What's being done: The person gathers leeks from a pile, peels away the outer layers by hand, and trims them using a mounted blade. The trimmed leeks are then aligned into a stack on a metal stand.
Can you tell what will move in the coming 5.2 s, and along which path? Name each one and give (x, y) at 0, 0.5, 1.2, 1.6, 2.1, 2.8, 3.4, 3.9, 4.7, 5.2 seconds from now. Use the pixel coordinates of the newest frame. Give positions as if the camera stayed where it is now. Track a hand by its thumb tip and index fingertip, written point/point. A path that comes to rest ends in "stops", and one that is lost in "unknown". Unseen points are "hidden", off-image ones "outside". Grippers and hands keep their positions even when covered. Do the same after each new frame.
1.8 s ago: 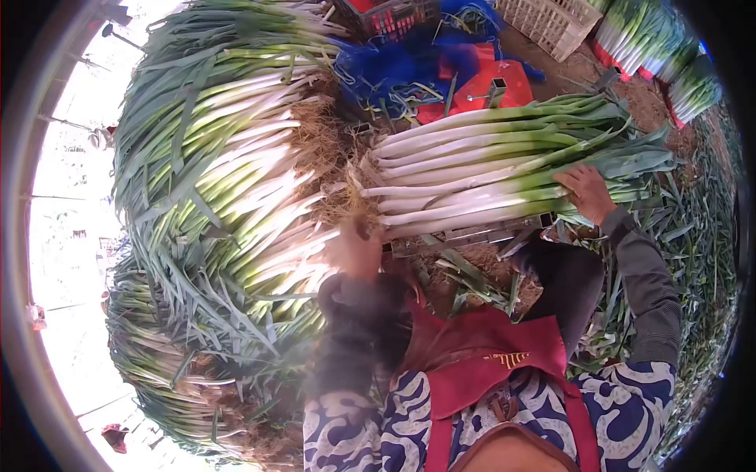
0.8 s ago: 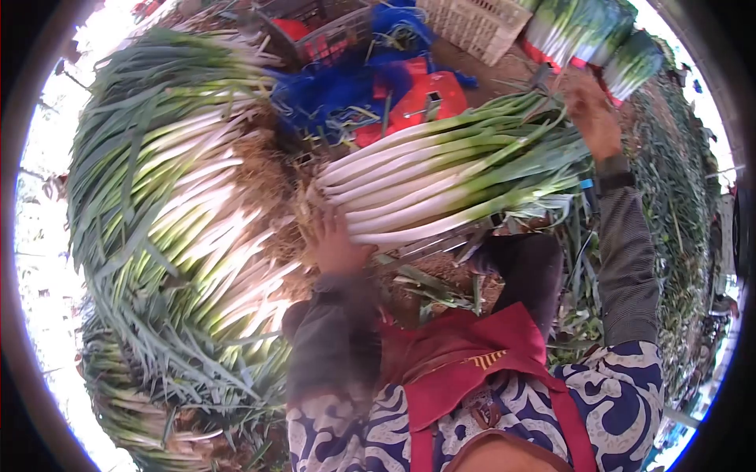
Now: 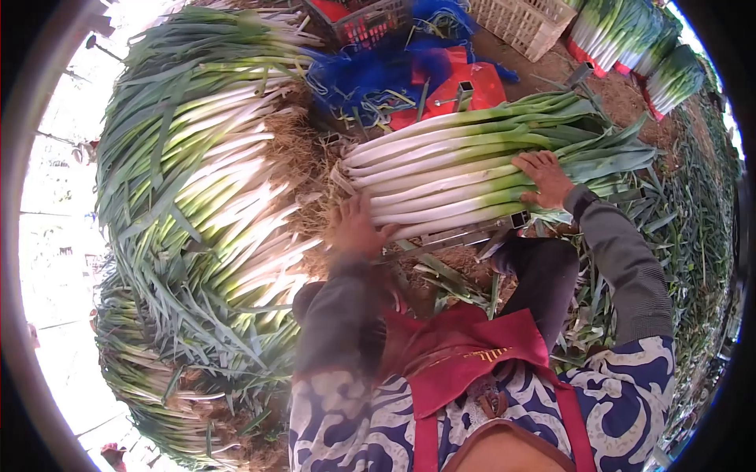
thin bent leek: hidden hidden hidden hidden hidden hidden (312, 353) (319, 331) (312, 314) (256, 340)
left hand: (395, 226)/(368, 194) (403, 223)/(371, 191) (391, 196)/(359, 176) (372, 189)/(349, 171) (271, 269)/(266, 283) (304, 289)/(293, 289) (323, 354)/(317, 344) (276, 292)/(277, 292) (322, 309)/(322, 307) (299, 317)/(301, 308)
right hand: (526, 198)/(515, 160) (526, 198)/(513, 158) (513, 181)/(507, 159) (516, 179)/(508, 156) (513, 177)/(510, 156) (510, 177)/(508, 154) (518, 172)/(513, 152) (514, 176)/(511, 153) (516, 173)/(512, 153) (326, 327)/(319, 304)

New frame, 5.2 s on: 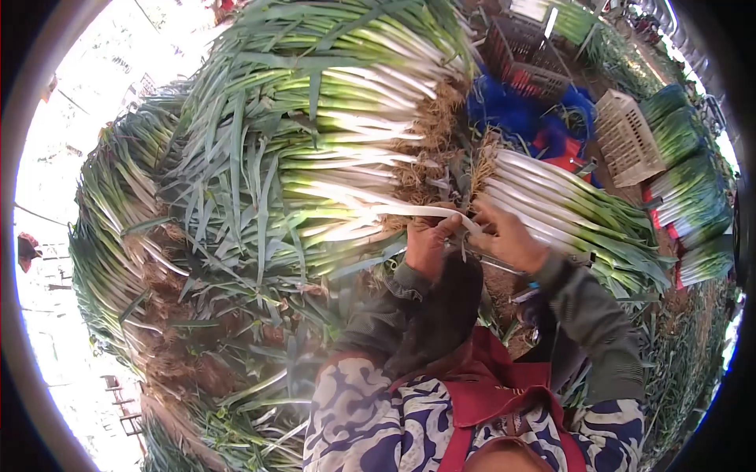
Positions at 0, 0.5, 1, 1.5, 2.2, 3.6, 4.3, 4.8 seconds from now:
thin bent leek: (372, 211) (401, 220) (431, 211) (626, 273) (590, 209) (555, 209) (555, 209) hidden
pair of thick leeks with ragged leaves: (337, 191) hidden hidden hidden hidden (340, 193) (360, 200) (346, 227)
left hand: (447, 214)/(450, 210) (361, 199)/(367, 202) (400, 176)/(404, 193) (604, 284)/(599, 271) (514, 173)/(521, 164) (361, 189)/(334, 211) (372, 187)/(376, 189) (413, 208)/(418, 211)
right hand: (477, 233)/(474, 214) (511, 271)/(507, 260) (631, 296)/(627, 288) (682, 262)/(675, 259) (665, 228)/(663, 223) (590, 242)/(587, 243) (513, 219)/(510, 200) (435, 265)/(429, 234)

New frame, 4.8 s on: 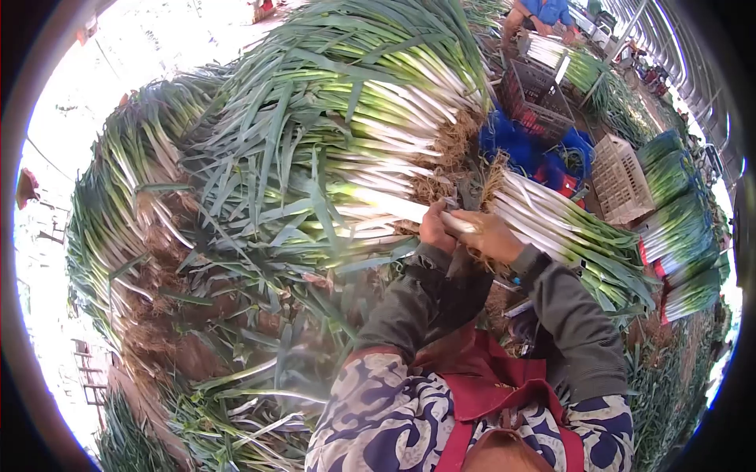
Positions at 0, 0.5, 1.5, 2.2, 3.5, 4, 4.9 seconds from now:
pair of thick leeks with ragged leaves: (384, 203) (467, 220) (637, 237) (642, 323) (649, 318) (637, 323) (590, 213)
left hand: (438, 200)/(441, 203) (482, 210)/(485, 207) (640, 285)/(645, 278) (657, 347)/(665, 348) (667, 331)/(672, 334) (655, 348)/(663, 352) (531, 184)/(551, 164)
right hand: (460, 237)/(456, 213) (575, 324)/(577, 297) (700, 300)/(703, 295) (592, 469)/(588, 467) (605, 463)/(606, 464) (632, 390)/(652, 388) (627, 232)/(624, 209)

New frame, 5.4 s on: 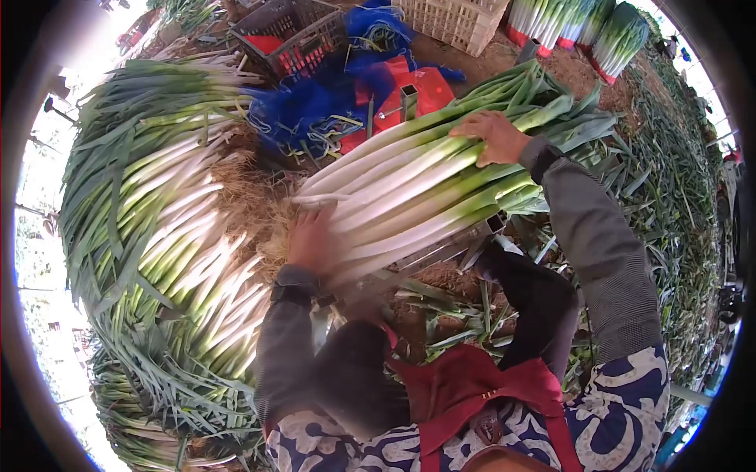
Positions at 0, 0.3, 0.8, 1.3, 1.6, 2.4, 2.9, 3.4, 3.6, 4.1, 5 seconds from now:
pair of thick leeks with ragged leaves: (431, 169) (433, 186) (414, 193) (419, 190) (424, 187) (392, 192) (392, 192) (392, 192) (392, 192) hidden hidden
pair of thick leeks with long green leaves: hidden hidden hidden hidden hidden (216, 347) (238, 344) (235, 362) (227, 381) outside outside
left hand: (344, 239)/(334, 203) (354, 245)/(337, 210) (352, 238)/(327, 203) (352, 240)/(325, 211) (357, 238)/(329, 208) (316, 271)/(288, 249) (264, 316)/(265, 342) (271, 326)/(272, 330) (257, 340)/(261, 338) (317, 382)/(326, 375) (568, 346)/(562, 319)
right hand: (484, 168)/(454, 136) (475, 185)/(462, 147) (466, 185)/(459, 146) (466, 183)/(458, 145) (452, 184)/(450, 136) (459, 178)/(440, 139) (452, 175)/(436, 139) (458, 171)/(443, 136) (442, 163)/(431, 139) (388, 463)/(344, 450) (638, 419)/(681, 417)

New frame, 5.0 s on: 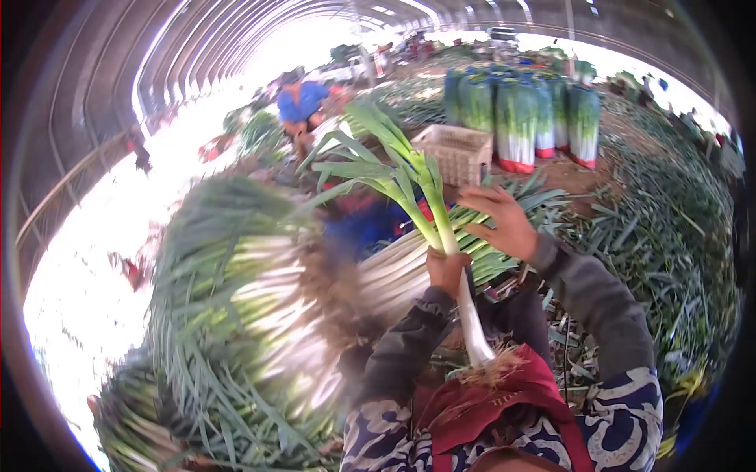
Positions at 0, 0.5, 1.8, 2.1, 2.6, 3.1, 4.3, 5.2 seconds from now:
pair of thick leeks with long green leaves: (444, 242) (524, 248) (448, 253) (417, 203) (420, 217) (420, 224) (426, 231) (429, 227)
left hand: (465, 257)/(454, 244) (498, 279)/(500, 250) (403, 283)/(413, 254) (398, 238)/(396, 216) (412, 249)/(404, 234) stops
right hand: (474, 233)/(465, 204) (553, 219)/(550, 207) (593, 187)/(571, 182) (519, 117)/(509, 121) (444, 199)/(444, 190) (436, 215)/(440, 214) (476, 192)/(482, 187) (483, 171)/(483, 171)

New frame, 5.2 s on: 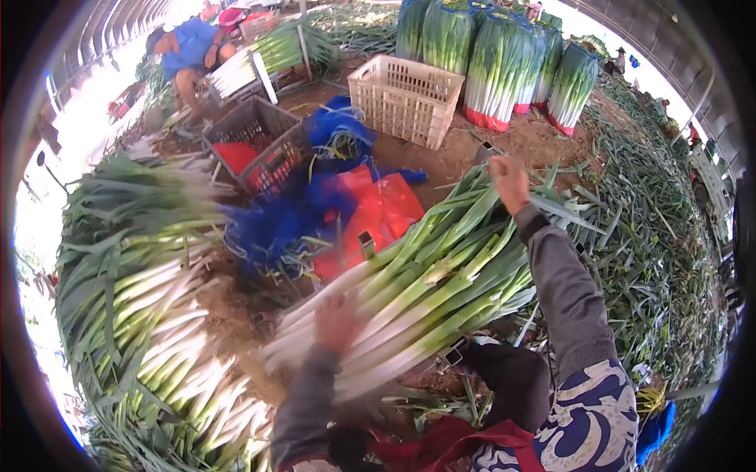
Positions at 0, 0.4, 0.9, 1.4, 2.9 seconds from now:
pair of thick leeks with long green leaves: (396, 268) (371, 281) (366, 291) (370, 282) (354, 286)
left hand: (365, 314)/(354, 290) (336, 316)/(325, 297) (271, 350)/(258, 336) (288, 348)/(275, 334) (190, 356)/(179, 340)
right hand: (495, 165)/(492, 162) (405, 272)/(397, 251) (415, 265)/(409, 244) (412, 264)/(413, 244) (406, 276)/(396, 257)

